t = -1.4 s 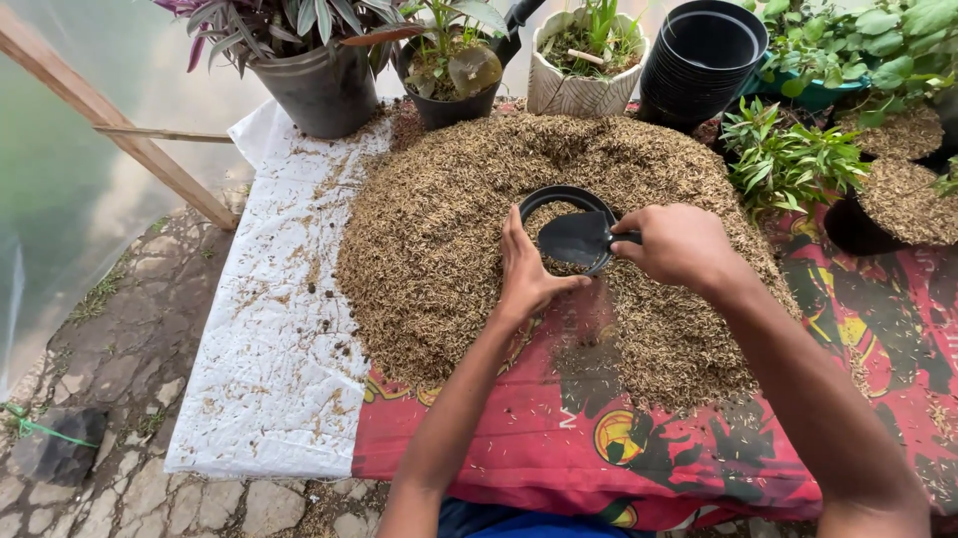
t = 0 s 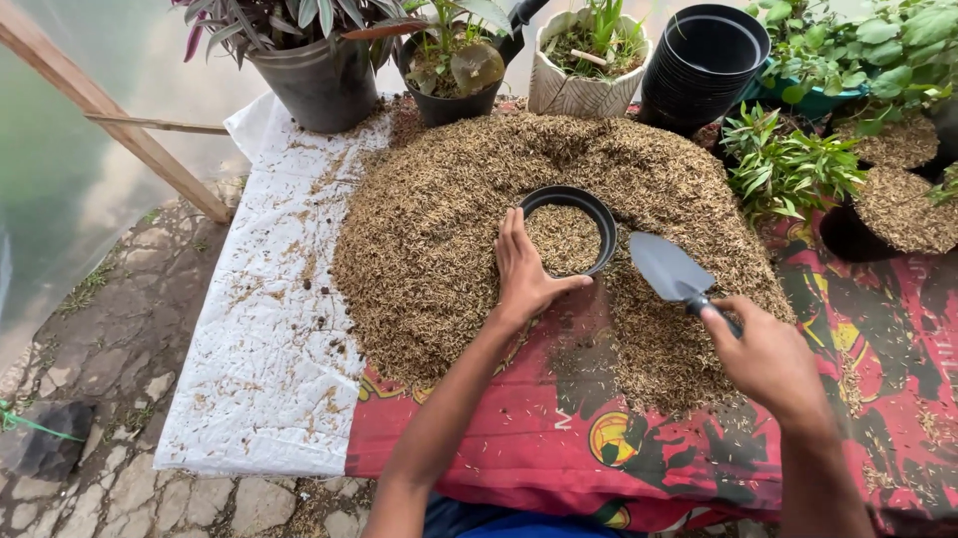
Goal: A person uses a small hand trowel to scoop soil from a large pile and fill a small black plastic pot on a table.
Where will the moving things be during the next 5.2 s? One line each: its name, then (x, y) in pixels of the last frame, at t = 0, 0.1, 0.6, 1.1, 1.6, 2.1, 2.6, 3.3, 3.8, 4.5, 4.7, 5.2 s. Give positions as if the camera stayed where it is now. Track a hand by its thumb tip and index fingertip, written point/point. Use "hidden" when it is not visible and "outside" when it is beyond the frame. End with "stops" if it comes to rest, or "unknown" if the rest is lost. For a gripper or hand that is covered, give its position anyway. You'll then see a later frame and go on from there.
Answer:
small dark hand trowel: (687, 287) (666, 316) (612, 308) stops
left hand: (594, 282)/(516, 209) (593, 284)/(516, 209) (522, 247)/(549, 227) (547, 250)/(552, 244) (541, 253)/(550, 238) (545, 256)/(548, 248) (542, 257)/(550, 250) (546, 261)/(545, 252) (545, 260)/(552, 253) (548, 261)/(547, 255) stops
right hand: (706, 313)/(711, 310) (685, 337)/(691, 336) (614, 331)/(630, 333) (570, 248)/(568, 244) (571, 256)/(570, 254) (569, 260)/(570, 258) (568, 256)/(568, 249) (571, 260)/(572, 262) (571, 257)/(565, 242) (569, 259)/(568, 259) stops

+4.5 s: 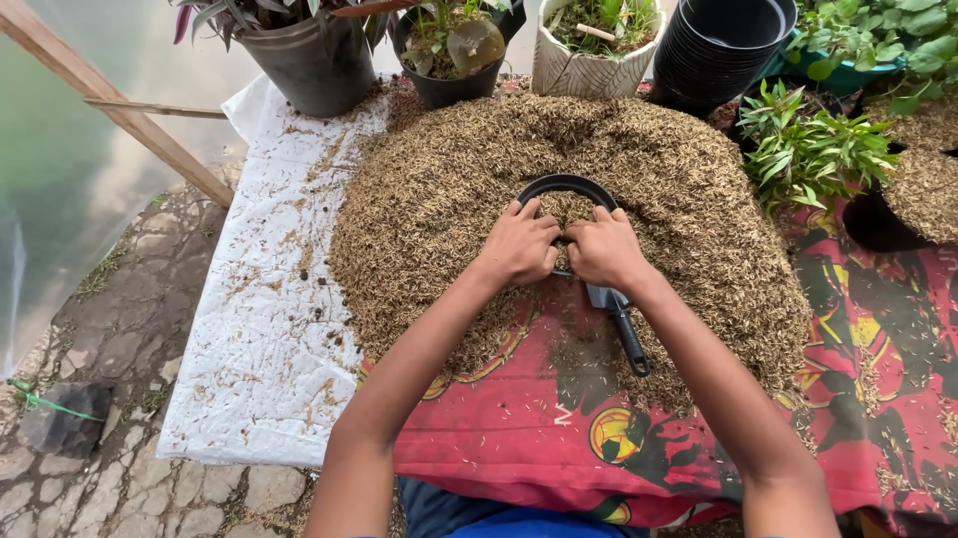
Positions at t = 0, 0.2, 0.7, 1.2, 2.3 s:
right hand: (571, 249)/(571, 248) (573, 250)/(571, 249) (568, 247)/(572, 242) (568, 248)/(571, 241) (817, 105)/(832, 109)

